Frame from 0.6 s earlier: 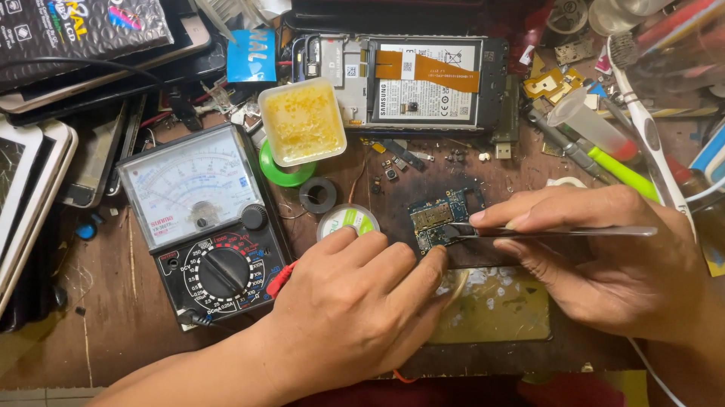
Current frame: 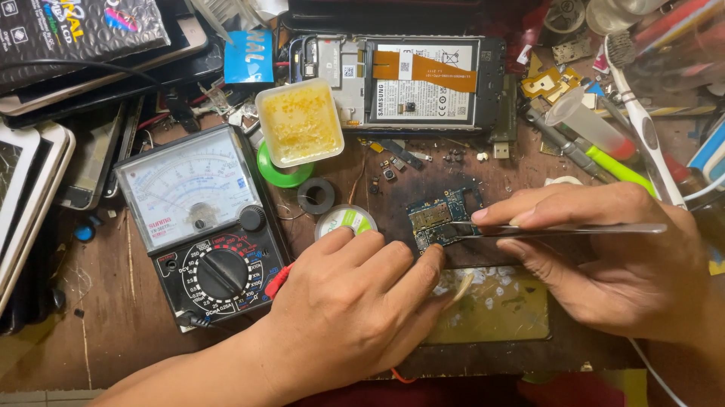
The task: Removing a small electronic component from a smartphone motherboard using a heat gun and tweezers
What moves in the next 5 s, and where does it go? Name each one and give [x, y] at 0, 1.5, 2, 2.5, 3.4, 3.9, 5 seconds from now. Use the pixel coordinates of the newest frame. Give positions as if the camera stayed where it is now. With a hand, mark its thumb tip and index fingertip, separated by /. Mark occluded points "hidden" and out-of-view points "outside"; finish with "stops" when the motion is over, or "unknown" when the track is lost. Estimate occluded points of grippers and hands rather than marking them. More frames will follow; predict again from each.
metal tweezers: [562, 231] [571, 213] [569, 220] [575, 212] [560, 217] [561, 225] [556, 249]
small black chip: [447, 233] [462, 228] stops
left hand: [457, 290]/[434, 255] [479, 303]/[424, 286] [466, 290]/[425, 268] [468, 289]/[428, 266] [467, 289]/[426, 272] [469, 296]/[425, 281] [471, 302]/[419, 290]
right hand: [512, 247]/[525, 219] [512, 227]/[518, 212] [512, 234]/[517, 214] [507, 222]/[514, 212] [498, 228]/[503, 217] [502, 239]/[508, 221] [493, 256]/[514, 232]

